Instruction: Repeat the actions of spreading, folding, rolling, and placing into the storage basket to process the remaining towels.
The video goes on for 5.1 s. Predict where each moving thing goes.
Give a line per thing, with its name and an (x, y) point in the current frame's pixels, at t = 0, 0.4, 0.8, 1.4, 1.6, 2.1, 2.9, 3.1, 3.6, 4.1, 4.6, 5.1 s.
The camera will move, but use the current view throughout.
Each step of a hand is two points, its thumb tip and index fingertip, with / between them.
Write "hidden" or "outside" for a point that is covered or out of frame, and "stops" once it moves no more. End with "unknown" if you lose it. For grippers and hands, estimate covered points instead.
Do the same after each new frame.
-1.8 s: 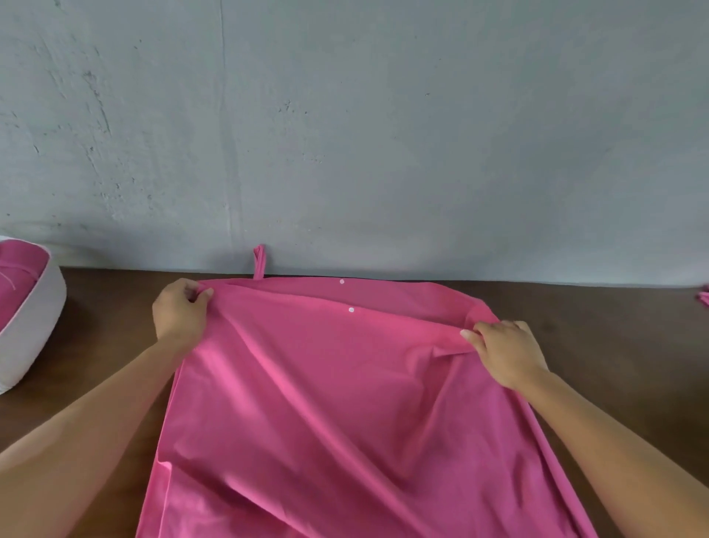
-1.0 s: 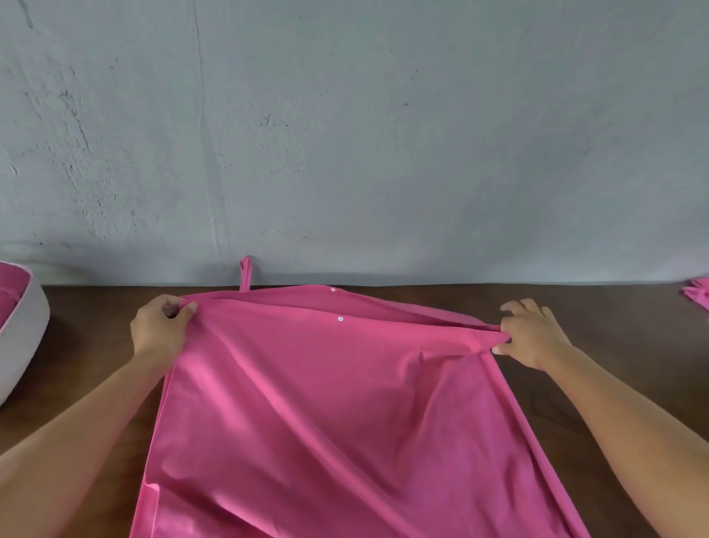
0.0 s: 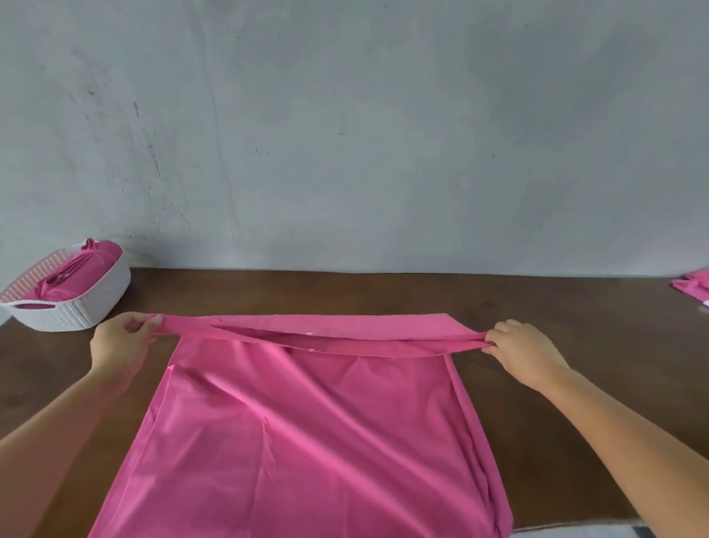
pink towel: (310, 433) (323, 464) (314, 510) outside outside outside outside outside outside outside (341, 503) (337, 429)
left hand: (162, 318)/(164, 321) (123, 409)/(128, 412) (91, 495)/(89, 500) outside outside outside outside outside outside/(40, 534) (94, 490)/(100, 483) (146, 420)/(149, 416) (182, 346)/(185, 342)
right hand: (483, 343)/(483, 338) (497, 416)/(498, 414) (504, 484)/(509, 488) outside outside outside outside outside (552, 523)/(539, 523) (532, 448)/(521, 450) (508, 392)/(499, 394) (474, 338)/(470, 340)

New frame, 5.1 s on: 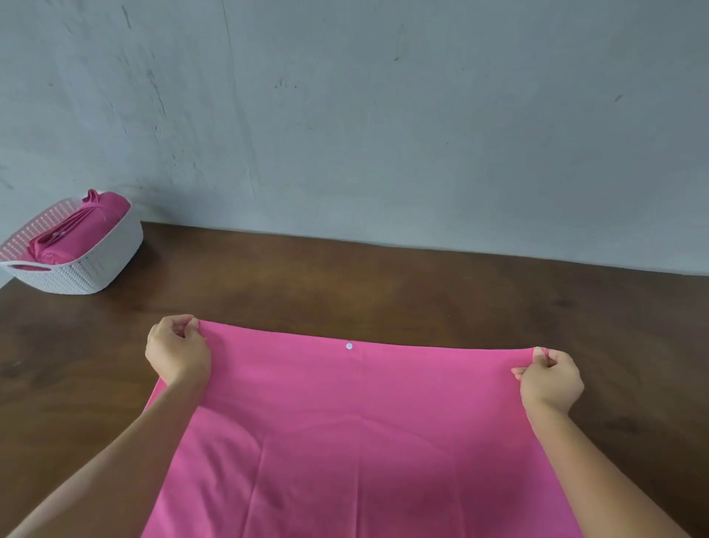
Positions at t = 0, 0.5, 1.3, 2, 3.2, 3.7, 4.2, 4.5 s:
pink towel: (360, 444) (358, 352) (356, 319) (350, 366) (401, 450) (416, 414) (408, 402) (391, 408)
left hand: (189, 325)/(193, 321) (223, 258)/(227, 254) (230, 231)/(229, 226) (319, 268)/(320, 259) (526, 387)/(539, 386) (532, 382)/(533, 377) (534, 373)/(521, 355) (514, 355)/(500, 332)
right hand: (546, 353)/(537, 353) (514, 286)/(509, 287) (491, 253)/(491, 252) (514, 335)/(511, 327) outside outside outside outside

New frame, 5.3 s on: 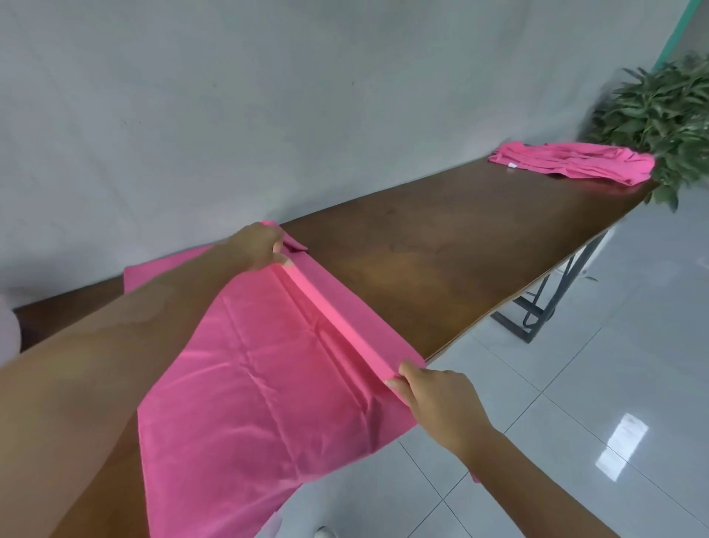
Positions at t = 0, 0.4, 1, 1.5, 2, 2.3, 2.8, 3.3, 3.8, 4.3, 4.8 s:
pink towel: (271, 361) (250, 374) (185, 401) (181, 401) (209, 394) (208, 395) (215, 387) (215, 388) (218, 387) stops
left hand: (288, 260)/(278, 258) (247, 277)/(231, 269) (160, 297)/(143, 285) (121, 369)/(104, 356) (216, 427)/(215, 397) (277, 453)/(269, 393) (282, 448)/(269, 394) (283, 446)/(269, 394) stops
right hand: (394, 367)/(418, 390) (351, 397)/(372, 411) (201, 479)/(230, 503) outside outside (336, 498)/(337, 500) (341, 452)/(337, 464) (335, 464)/(337, 486) (334, 459)/(335, 487) (344, 527)/outside (348, 482)/(352, 514)

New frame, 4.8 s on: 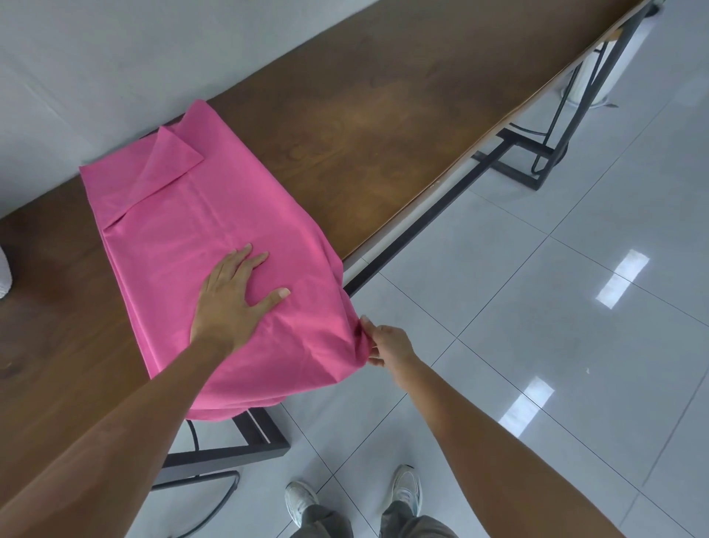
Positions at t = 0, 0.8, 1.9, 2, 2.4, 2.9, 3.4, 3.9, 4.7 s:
pink towel: (216, 255) (217, 254) (218, 255) (218, 255) (218, 255) (218, 238) (199, 217) (195, 210) (199, 211)
left hand: (283, 287)/(262, 252) (283, 286)/(262, 253) (262, 281)/(256, 254) (242, 270)/(240, 247) (167, 194)/(174, 193) (173, 165)/(162, 165) (122, 132)/(105, 141) (76, 145)/(65, 146) (134, 134)/(127, 129)
right hand: (360, 318)/(368, 341) (390, 337)/(376, 346) (299, 231)/(302, 235) (280, 218)/(284, 223) (228, 173)/(231, 177) (226, 150)/(227, 155) (178, 133)/(161, 102) (160, 116)/(172, 113) (166, 104)/(180, 108)

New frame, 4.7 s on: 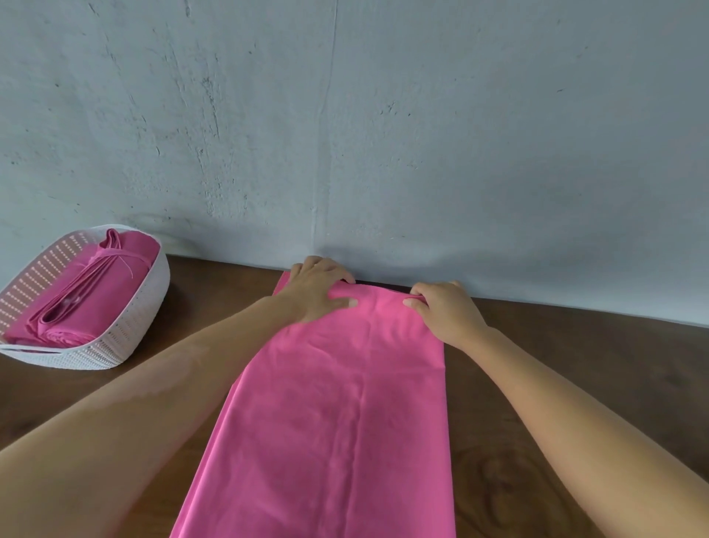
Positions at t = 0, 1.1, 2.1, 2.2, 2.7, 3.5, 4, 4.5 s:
pink towel: (338, 410) (339, 410) (325, 462) (322, 476) outside outside outside hidden
left hand: (355, 300)/(354, 281) (292, 285)/(281, 282) (266, 301)/(260, 299) (260, 317)/(256, 315) (220, 490)/(214, 489) outside outside unknown
right hand: (408, 295)/(417, 304) (434, 315)/(439, 320) (456, 373)/(464, 374) (457, 396)/(463, 395) (453, 533)/(456, 536) outside outside unknown

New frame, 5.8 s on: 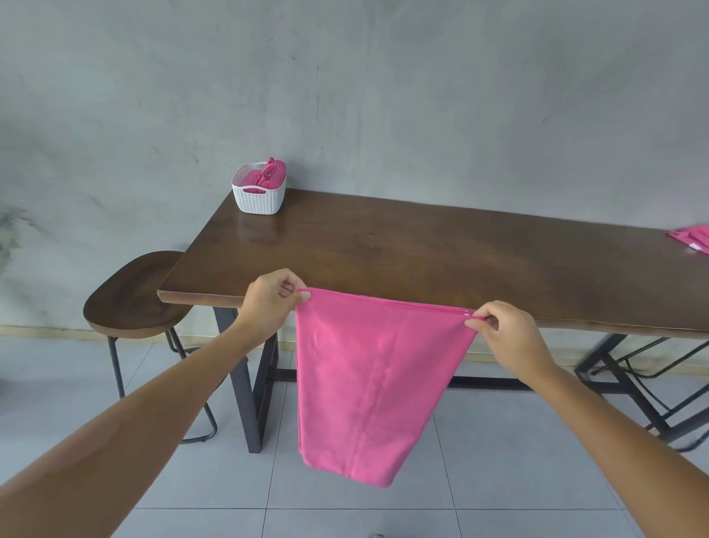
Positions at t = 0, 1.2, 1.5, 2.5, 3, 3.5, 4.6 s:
pink towel: (371, 377) (403, 313) (405, 308) (392, 265) (388, 247) (388, 243) (396, 261)
left hand: (308, 296)/(303, 297) (346, 270)/(349, 273) (348, 261)/(353, 262) (345, 212)/(348, 211) (346, 197)/(348, 195) (361, 188)/(357, 187) (420, 235)/(420, 236)
right hand: (469, 322)/(474, 329) (464, 278)/(459, 281) (457, 267)/(454, 268) (425, 219)/(425, 219) (417, 204)/(419, 205) (415, 196)/(419, 198) (445, 242)/(443, 244)

